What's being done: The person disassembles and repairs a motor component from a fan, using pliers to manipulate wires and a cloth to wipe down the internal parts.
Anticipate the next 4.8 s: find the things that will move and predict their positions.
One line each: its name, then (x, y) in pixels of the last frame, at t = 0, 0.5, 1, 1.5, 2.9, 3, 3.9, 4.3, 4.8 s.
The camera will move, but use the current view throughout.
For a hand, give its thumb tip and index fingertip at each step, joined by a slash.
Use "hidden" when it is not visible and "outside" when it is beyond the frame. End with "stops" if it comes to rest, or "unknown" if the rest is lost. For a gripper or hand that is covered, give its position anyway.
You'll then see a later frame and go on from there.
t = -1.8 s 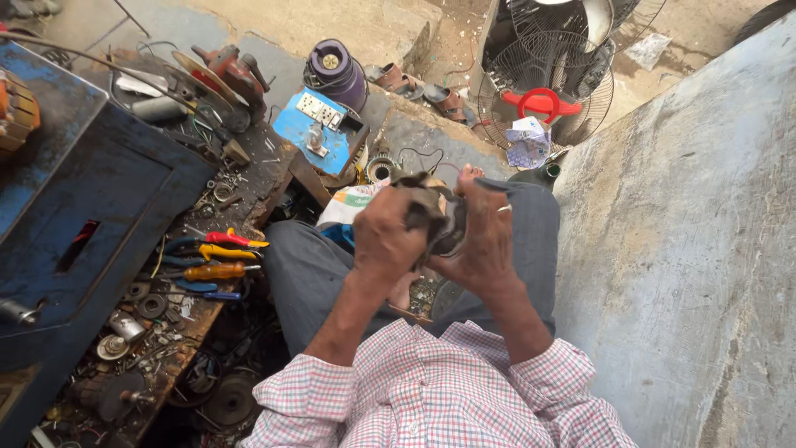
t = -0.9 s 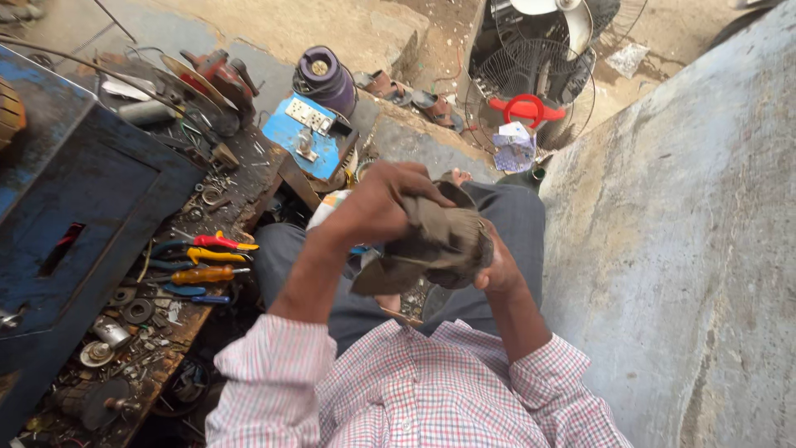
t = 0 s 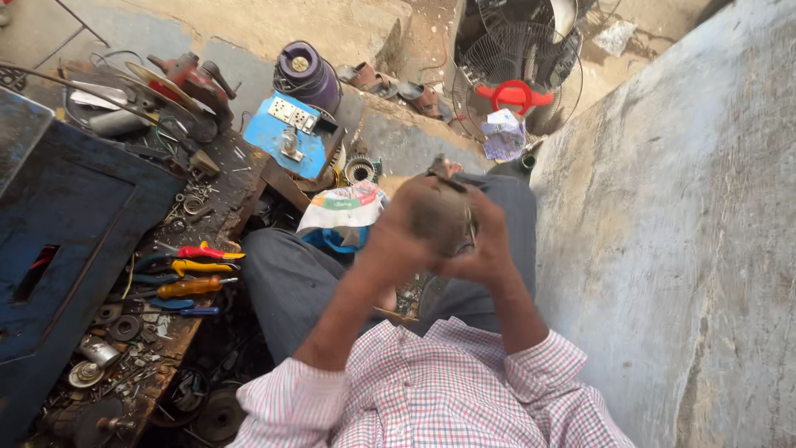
dirty olive-brown cloth: (438, 217) (425, 229) (437, 221) (441, 220) (425, 223) (421, 222) (445, 227) (403, 211) (436, 230)
fan motor stator with wires: (458, 221) (444, 236) (462, 205) (462, 209) (444, 214) (445, 211) (472, 210) (467, 203) (465, 216)
left hand: (437, 238)/(440, 209) (429, 228)/(430, 200) (451, 255)/(451, 218) (420, 238)/(413, 201) (429, 254)/(425, 219) (407, 245)/(408, 215) (459, 261)/(444, 214) (396, 236)/(403, 201) (440, 268)/(445, 238)
right hand: (427, 263)/(442, 192) (413, 265)/(433, 200) (454, 211)/(443, 184) (479, 203)/(447, 178) (467, 199)/(440, 177) (471, 195)/(436, 176) (489, 201)/(446, 181) (509, 191)/(463, 177) (484, 210)/(445, 188)

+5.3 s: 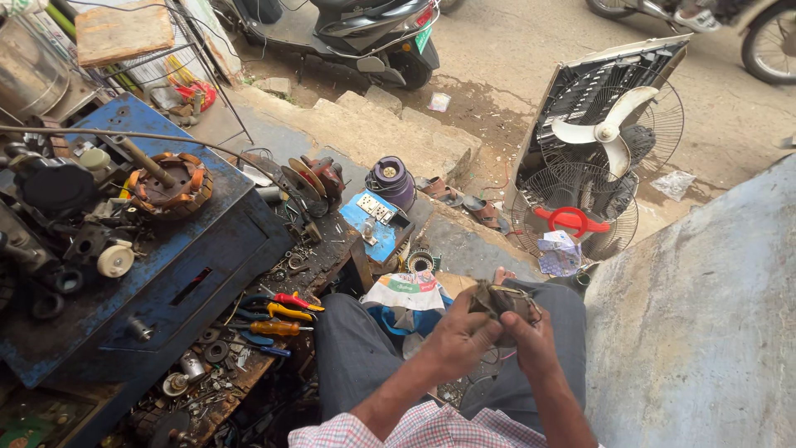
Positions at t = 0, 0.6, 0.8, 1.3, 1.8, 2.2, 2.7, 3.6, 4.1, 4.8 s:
dirty olive-brown cloth: (488, 300) (481, 290) (534, 338) (494, 310) (450, 287) (468, 309) (458, 311) (462, 373) (465, 381) hidden
fan motor stator with wires: (514, 307) (543, 325) (544, 325) (502, 308) (467, 304) (508, 297) (521, 305) (515, 314) (519, 320) (446, 341)
white and blue printed bag: (405, 304) (405, 304) (405, 304) (405, 304) (405, 304) (405, 304) (405, 304) (405, 304) (426, 310) (432, 300)
left hand: (500, 329)/(502, 320) (427, 278)/(452, 293) (527, 389)/(518, 317) (463, 294)/(486, 274) (433, 297)/(447, 276) (442, 308)/(439, 278) (430, 297)/(419, 275) (446, 339)/(447, 328) (411, 301)/(400, 282) (449, 379)/(440, 307)
right hand: (509, 318)/(501, 290) (591, 330)/(530, 299) (567, 335)/(526, 303) (483, 332)/(509, 281) (453, 335)/(475, 285) (504, 298)/(494, 280) (525, 296)/(509, 282) (520, 313)/(505, 294) (534, 326)/(504, 301) (466, 346)/(450, 311)

